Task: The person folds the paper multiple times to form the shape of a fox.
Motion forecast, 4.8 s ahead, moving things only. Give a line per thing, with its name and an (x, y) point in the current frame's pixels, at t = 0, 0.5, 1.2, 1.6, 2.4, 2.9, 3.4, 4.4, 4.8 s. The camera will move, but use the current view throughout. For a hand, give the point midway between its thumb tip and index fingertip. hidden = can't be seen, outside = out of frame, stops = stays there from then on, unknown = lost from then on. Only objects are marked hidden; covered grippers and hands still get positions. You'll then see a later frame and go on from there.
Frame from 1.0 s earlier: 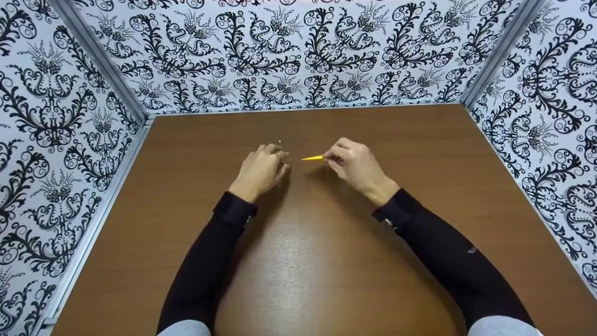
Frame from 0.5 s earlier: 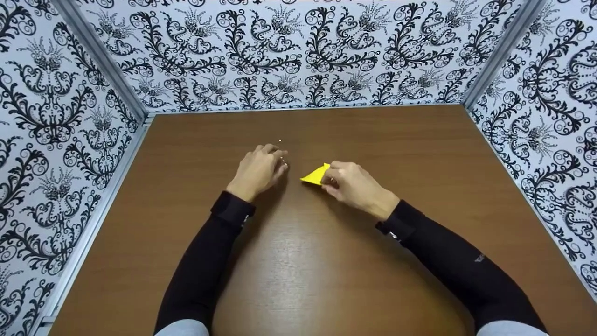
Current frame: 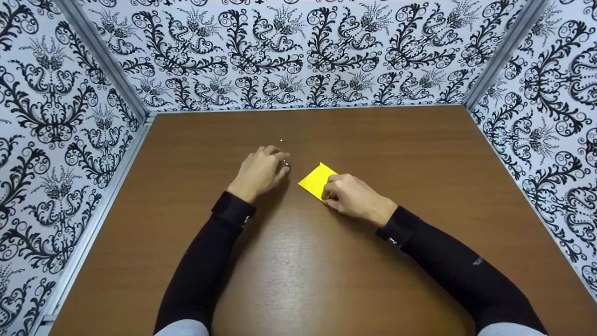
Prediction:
left hand: (289, 163) (296, 166) (316, 196) (314, 198) (316, 200) (316, 200) (316, 200) (318, 196) (319, 196)
right hand: (326, 204) (328, 197) (333, 185) (331, 189) (326, 201) (335, 191) (346, 180) (327, 194) (327, 195)

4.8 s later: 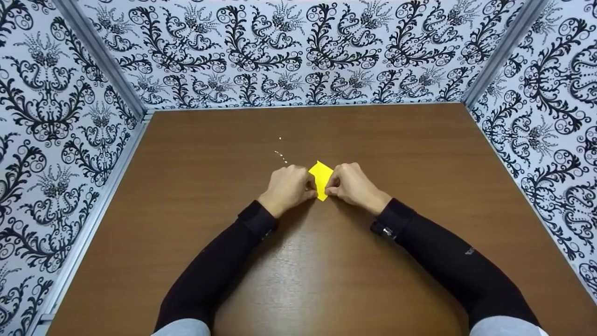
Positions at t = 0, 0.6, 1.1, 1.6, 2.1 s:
left hand: (318, 194) (321, 199) (312, 193) (295, 181) (292, 173)

